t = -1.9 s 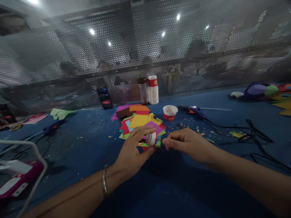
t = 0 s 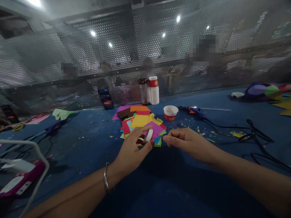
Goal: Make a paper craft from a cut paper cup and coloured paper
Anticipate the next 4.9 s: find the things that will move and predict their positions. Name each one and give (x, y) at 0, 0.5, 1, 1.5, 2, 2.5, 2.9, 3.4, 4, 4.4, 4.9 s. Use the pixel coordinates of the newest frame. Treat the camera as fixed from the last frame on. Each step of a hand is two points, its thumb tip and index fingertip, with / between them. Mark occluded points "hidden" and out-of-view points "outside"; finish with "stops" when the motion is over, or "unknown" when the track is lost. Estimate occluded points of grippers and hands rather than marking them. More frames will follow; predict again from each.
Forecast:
cut white paper cup base: (148, 136) (155, 157) (155, 160) (150, 147) (152, 147) (153, 150) (153, 150) (152, 151) (154, 158) (162, 155) (158, 144)
small dark thread snips: (163, 139) (166, 143) (164, 141) (162, 141) (163, 143) (165, 145) (164, 145) (163, 133) (163, 142) (167, 138) (168, 133)
left hand: (152, 141)/(154, 128) (159, 150)/(157, 158) (164, 153)/(156, 161) (153, 142)/(153, 148) (156, 146)/(155, 153) (156, 150)/(151, 157) (159, 148)/(152, 156) (161, 148)/(156, 152) (162, 167)/(159, 161) (170, 175)/(164, 151) (162, 154)/(157, 135)
right hand: (161, 138)/(170, 149) (160, 147)/(162, 150) (157, 148)/(164, 153) (160, 144)/(162, 149) (159, 147)/(160, 149) (160, 150)/(164, 152) (160, 147)/(165, 154) (162, 135)/(166, 144) (158, 149)/(163, 152) (162, 144)/(164, 147) (162, 136)/(164, 140)

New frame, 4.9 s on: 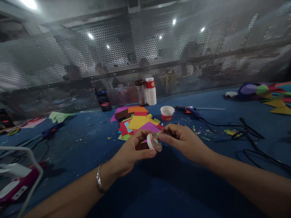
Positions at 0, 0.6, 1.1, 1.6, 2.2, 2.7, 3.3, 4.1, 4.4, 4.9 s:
cut white paper cup base: (154, 143) (148, 137) (148, 137) (149, 138) (149, 139) (149, 139) (148, 144) (156, 156) (154, 156) (149, 146)
small dark thread snips: (164, 132) (161, 142) (160, 143) (160, 143) (160, 143) (160, 143) (165, 139) (163, 143) (163, 138) (160, 132)
left hand: (158, 153)/(154, 135) (153, 146)/(150, 129) (153, 147)/(149, 129) (153, 147)/(150, 130) (152, 148)/(151, 132) (150, 149)/(152, 133) (149, 139)/(152, 143) (161, 160)/(160, 153) (158, 157)/(157, 153) (153, 144)/(151, 145)
right hand: (158, 135)/(161, 139) (157, 146)/(159, 148) (157, 147)/(161, 152) (157, 146)/(162, 152) (157, 144)/(161, 151) (157, 145)/(163, 152) (157, 147)/(166, 146) (160, 147)/(166, 151) (157, 148)/(163, 151) (158, 137)/(161, 144)

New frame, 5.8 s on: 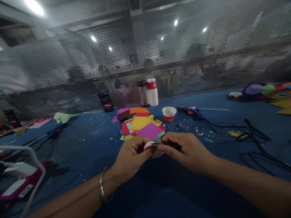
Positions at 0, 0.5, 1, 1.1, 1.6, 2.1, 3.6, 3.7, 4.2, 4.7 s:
cut white paper cup base: (154, 149) (152, 150) (153, 146) (154, 146) (160, 152) (168, 157) stops
small dark thread snips: (162, 144) (164, 138) (164, 137) (165, 136) (166, 138) (168, 140) (172, 124) (172, 124) (172, 127) (173, 127)
purple paper sheet: (151, 131) (151, 131) (151, 131) (151, 131) (151, 131) (151, 131) (152, 134) (152, 135) (155, 147) (153, 143)
left hand: (159, 149)/(155, 150) (159, 147)/(153, 149) (159, 148)/(154, 138) (158, 145)/(154, 139) (160, 147)/(158, 140) (159, 161)/(161, 152) (157, 143)/(151, 131) (156, 142)/(152, 133) (159, 151)/(157, 149) (156, 143)/(156, 136)
right hand: (158, 146)/(165, 151) (160, 139)/(166, 149) (155, 141)/(160, 146) (155, 142)/(160, 145) (158, 144)/(163, 149) (163, 147)/(164, 151) (164, 128)/(166, 131) (164, 129)/(167, 132) stops

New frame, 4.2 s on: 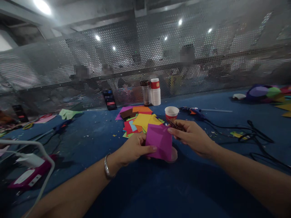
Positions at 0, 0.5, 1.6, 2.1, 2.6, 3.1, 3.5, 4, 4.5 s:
small dark thread snips: (175, 125) (176, 125) (166, 128) (167, 128) (171, 129) (174, 126) (171, 128) (170, 130) (165, 127)
purple paper sheet: (159, 142) (157, 139) (150, 125) (149, 123) (150, 126) (152, 126) (154, 134) (149, 136) (142, 128)
left hand: (161, 148)/(159, 147) (159, 140)/(159, 134) (149, 129)/(150, 125) (148, 128)/(149, 130) (159, 136)/(157, 131) (147, 126)/(140, 123) (161, 143)/(154, 126) (157, 136)/(155, 128) (151, 127)/(145, 119)
right hand: (166, 129)/(167, 131) (167, 128)/(168, 132) (165, 127)/(174, 138) (166, 125)/(173, 135) (160, 133)/(161, 133) (164, 133)/(169, 134) (161, 135)/(164, 134) (160, 135)/(165, 138) (164, 127)/(171, 139)

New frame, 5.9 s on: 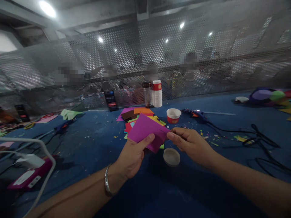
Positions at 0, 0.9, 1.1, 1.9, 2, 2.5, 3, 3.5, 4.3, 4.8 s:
purple paper sheet: (148, 132) (149, 135) (148, 135) (149, 137) (151, 137) (152, 139) (154, 140) (155, 141) (155, 141) (156, 144)
left hand: (156, 132)/(151, 123) (158, 134)/(154, 125) (159, 134)/(155, 126) (162, 137)/(158, 129) (162, 137)/(159, 130) (163, 139)/(160, 133) (155, 132)/(156, 131) (155, 133)/(152, 135) (157, 135)/(155, 135) (160, 138)/(156, 139)
right hand: (166, 134)/(176, 145) (166, 132)/(172, 146) (166, 132)/(171, 146) (166, 134)/(174, 147) (167, 134)/(174, 147) (166, 134)/(174, 147) (167, 132)/(174, 146) (165, 134)/(173, 147) (163, 137)/(171, 146) (166, 136)/(169, 147)

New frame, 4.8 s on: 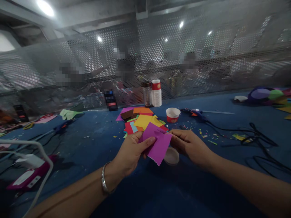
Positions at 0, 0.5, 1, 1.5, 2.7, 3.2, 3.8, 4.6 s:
small dark thread snips: (167, 132) (167, 133) (166, 134) (165, 134) (164, 135) (163, 136) (164, 138) (177, 127)
purple paper sheet: (156, 143) (155, 143) (153, 140) (160, 153) (162, 155) (164, 157) (147, 162) (147, 162)
left hand: (159, 137)/(156, 138) (160, 138)/(158, 138) (163, 139)/(160, 144) (163, 142)/(162, 139) (167, 146)/(165, 146) (166, 148)/(165, 147) (151, 139)/(151, 127) (160, 141)/(159, 136)
right hand: (165, 135)/(168, 146) (164, 136)/(169, 146) (164, 136)/(172, 148) (164, 137)/(173, 147) (163, 138)/(173, 147) (161, 139)/(169, 147) (161, 140)/(169, 151) (167, 129)/(170, 132)

